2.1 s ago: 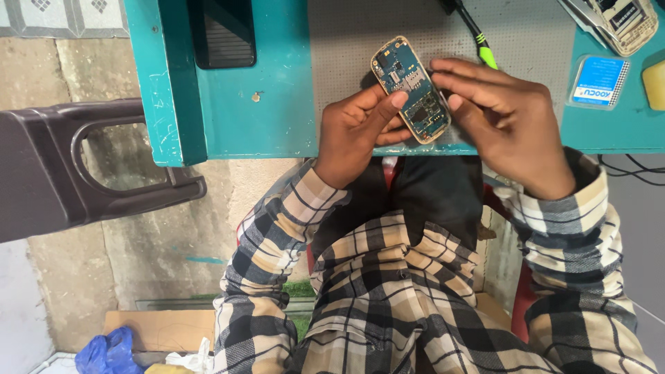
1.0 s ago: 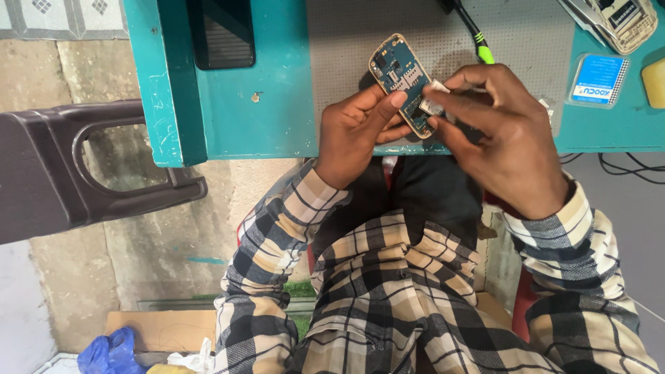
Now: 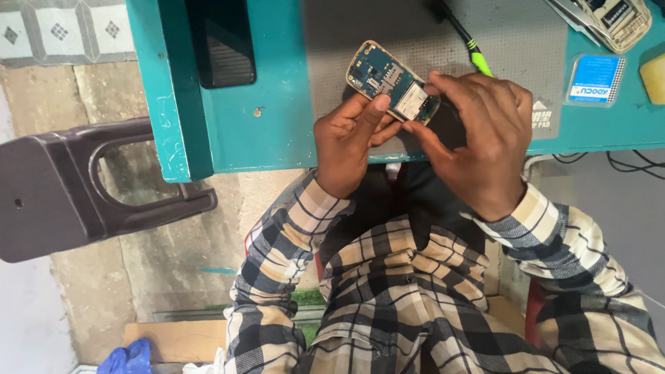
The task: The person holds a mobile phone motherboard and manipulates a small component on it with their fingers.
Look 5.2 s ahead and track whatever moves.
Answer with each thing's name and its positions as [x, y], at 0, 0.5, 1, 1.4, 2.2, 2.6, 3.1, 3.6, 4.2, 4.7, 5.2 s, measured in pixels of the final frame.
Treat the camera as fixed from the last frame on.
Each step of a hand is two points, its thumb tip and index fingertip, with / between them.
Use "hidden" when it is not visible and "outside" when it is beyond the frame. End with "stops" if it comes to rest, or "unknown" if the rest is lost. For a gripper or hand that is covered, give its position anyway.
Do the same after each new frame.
blue phone motherboard in beige frame: [393, 84] [392, 85] [390, 84] [390, 84] [392, 84] [392, 83] [393, 82] [391, 85] [392, 91] [383, 95] [380, 100]
left hand: [379, 100]/[398, 98] [377, 102]/[395, 95] [376, 102]/[393, 95] [377, 104]/[394, 97] [377, 101]/[397, 98] [378, 100]/[397, 92] [378, 102]/[395, 91] [378, 105]/[397, 98] [383, 114]/[393, 102] [381, 117]/[384, 100] [380, 119]/[380, 109]
right hand: [413, 125]/[439, 83] [411, 125]/[438, 78] [409, 125]/[434, 99] [408, 123]/[428, 109] [408, 127]/[412, 113] [406, 127]/[411, 110] [403, 128]/[409, 115] [408, 124]/[420, 110] [408, 122]/[427, 100] [402, 123]/[432, 100] [407, 128]/[431, 106]

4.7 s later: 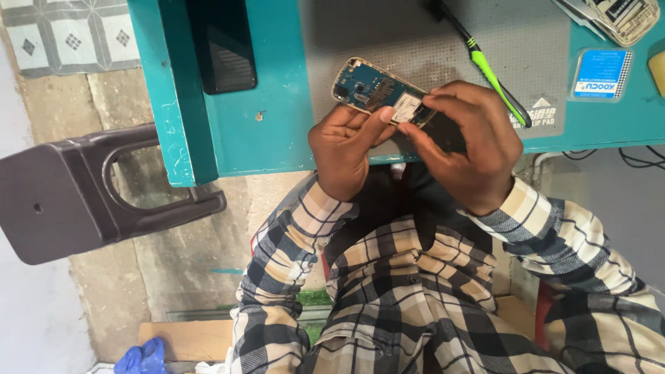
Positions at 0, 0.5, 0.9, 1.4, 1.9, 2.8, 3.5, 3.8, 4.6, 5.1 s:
blue phone motherboard in beige frame: [384, 93] [382, 99] [382, 100] [379, 104] [376, 105] [379, 108] [380, 112] [380, 106] [388, 106] [392, 102]
small metal shield with white label: [406, 108] [407, 112] [409, 114] [408, 118] [405, 120] [407, 120] [407, 121] [408, 119] hidden hidden
left hand: [383, 116]/[386, 99] [382, 118]/[383, 108] [381, 118]/[381, 105] [378, 120]/[378, 109] [377, 118]/[378, 109] [383, 121]/[387, 111] [386, 121]/[390, 111] [381, 119]/[385, 111] [391, 125]/[394, 111] [393, 123]/[394, 113]
right hand: [403, 123]/[432, 98] [408, 127]/[432, 104] [408, 129]/[435, 100] [403, 134]/[438, 115] [406, 138]/[434, 117] [404, 126]/[434, 116] [404, 126]/[433, 119] [403, 126]/[433, 116] [407, 123]/[421, 112] [400, 123]/[421, 109]

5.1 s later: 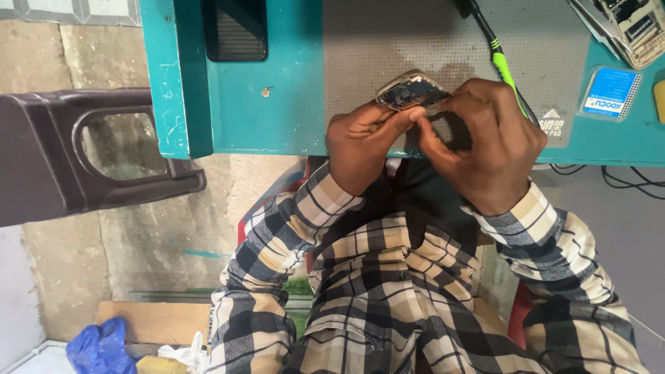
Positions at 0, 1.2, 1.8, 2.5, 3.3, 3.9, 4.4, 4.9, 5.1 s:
blue phone motherboard in beige frame: [415, 95] [425, 93] [427, 91] [433, 78] [438, 79] stops
left hand: [413, 116]/[414, 106] [418, 121]/[415, 96] [419, 121]/[418, 87] [415, 100]/[416, 64] [423, 127]/[416, 65] [421, 124]/[417, 69] [416, 116]/[417, 68] [417, 122]/[418, 71] [416, 122]/[417, 71]
right hand: [424, 115]/[454, 102] [440, 110]/[447, 91] [444, 105]/[446, 96] [449, 96]/[441, 73] [454, 98]/[446, 82] [452, 105]/[447, 83] stops

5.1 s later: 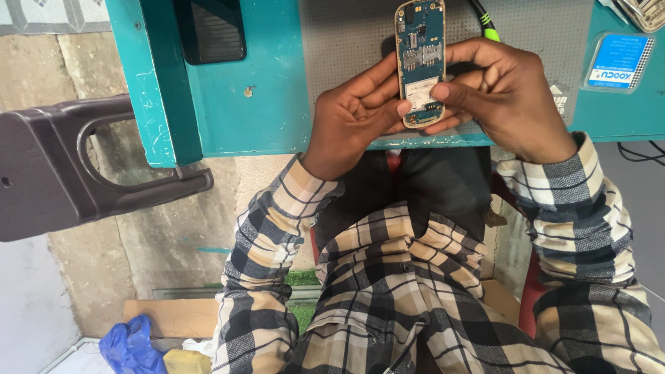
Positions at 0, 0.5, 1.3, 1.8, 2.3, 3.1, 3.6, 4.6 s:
blue phone motherboard in beige frame: [421, 62] [421, 62] [423, 74] [427, 77] [424, 75] [418, 70] [416, 69] [398, 78]
left hand: [401, 106]/[399, 49] [400, 106]/[400, 49] [405, 105]/[404, 62] [407, 112]/[407, 70] [403, 108]/[404, 66] [400, 102]/[399, 62] [397, 99]/[396, 60] [403, 114]/[388, 93]
right hand: [441, 86]/[430, 61] [439, 86]/[431, 59] [435, 96]/[435, 70] [438, 94]/[438, 71] [438, 95]/[438, 71] [441, 97]/[432, 64] [441, 94]/[431, 61] [408, 113]/[435, 69]

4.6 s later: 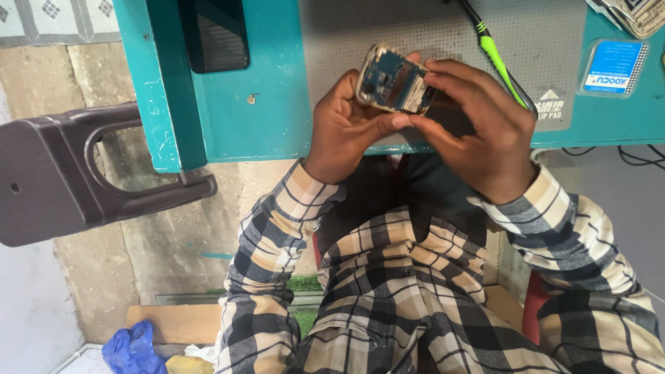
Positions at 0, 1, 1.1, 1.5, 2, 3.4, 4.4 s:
blue phone motherboard in beige frame: [396, 83] [401, 110] [401, 111] [399, 107] [398, 105] [395, 92] [394, 91]
small metal shield with white label: [415, 95] [421, 113] [421, 114] [420, 114] [419, 115] [431, 112] [423, 102]
left hand: [402, 118]/[387, 98] [412, 143]/[409, 84] [414, 143]/[411, 84] [412, 142]/[412, 79] [413, 143]/[410, 84] [409, 133]/[403, 75] [408, 130]/[400, 68]
right hand: [406, 116]/[431, 74] [422, 132]/[443, 92] [422, 132]/[445, 93] [419, 135]/[438, 91] [424, 137]/[441, 94] [442, 128]/[433, 88] [428, 124]/[428, 97]

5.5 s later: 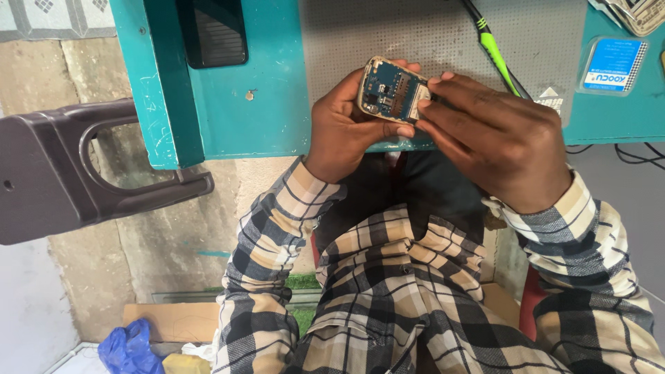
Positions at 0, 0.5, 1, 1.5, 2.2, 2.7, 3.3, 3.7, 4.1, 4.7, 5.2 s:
blue phone motherboard in beige frame: [395, 92] [393, 94] [397, 95] [397, 93] [403, 95] [407, 98] [402, 98] [404, 104] [404, 105] [409, 102] [415, 107]
small metal shield with white label: [420, 102] [419, 104] [421, 112] [418, 116] [417, 126] [419, 126] [415, 123] [415, 128] [412, 128] [416, 125] [418, 127]
left hand: [409, 129]/[402, 67] [409, 132]/[403, 68] [407, 136]/[403, 69] [401, 132]/[405, 65] [401, 134]/[412, 92] [404, 134]/[417, 98] [406, 128]/[412, 95] [405, 132]/[414, 97] [404, 133]/[413, 103] [406, 130]/[415, 105] [402, 136]/[409, 127]
right hand: [426, 124]/[426, 105] [428, 125]/[428, 106] [436, 136]/[431, 94] [443, 141]/[429, 98] [434, 143]/[425, 111] [430, 148]/[429, 116] [431, 135]/[427, 68] [424, 144]/[427, 58] [419, 135]/[423, 65] [429, 125]/[425, 70] [433, 123]/[420, 68]

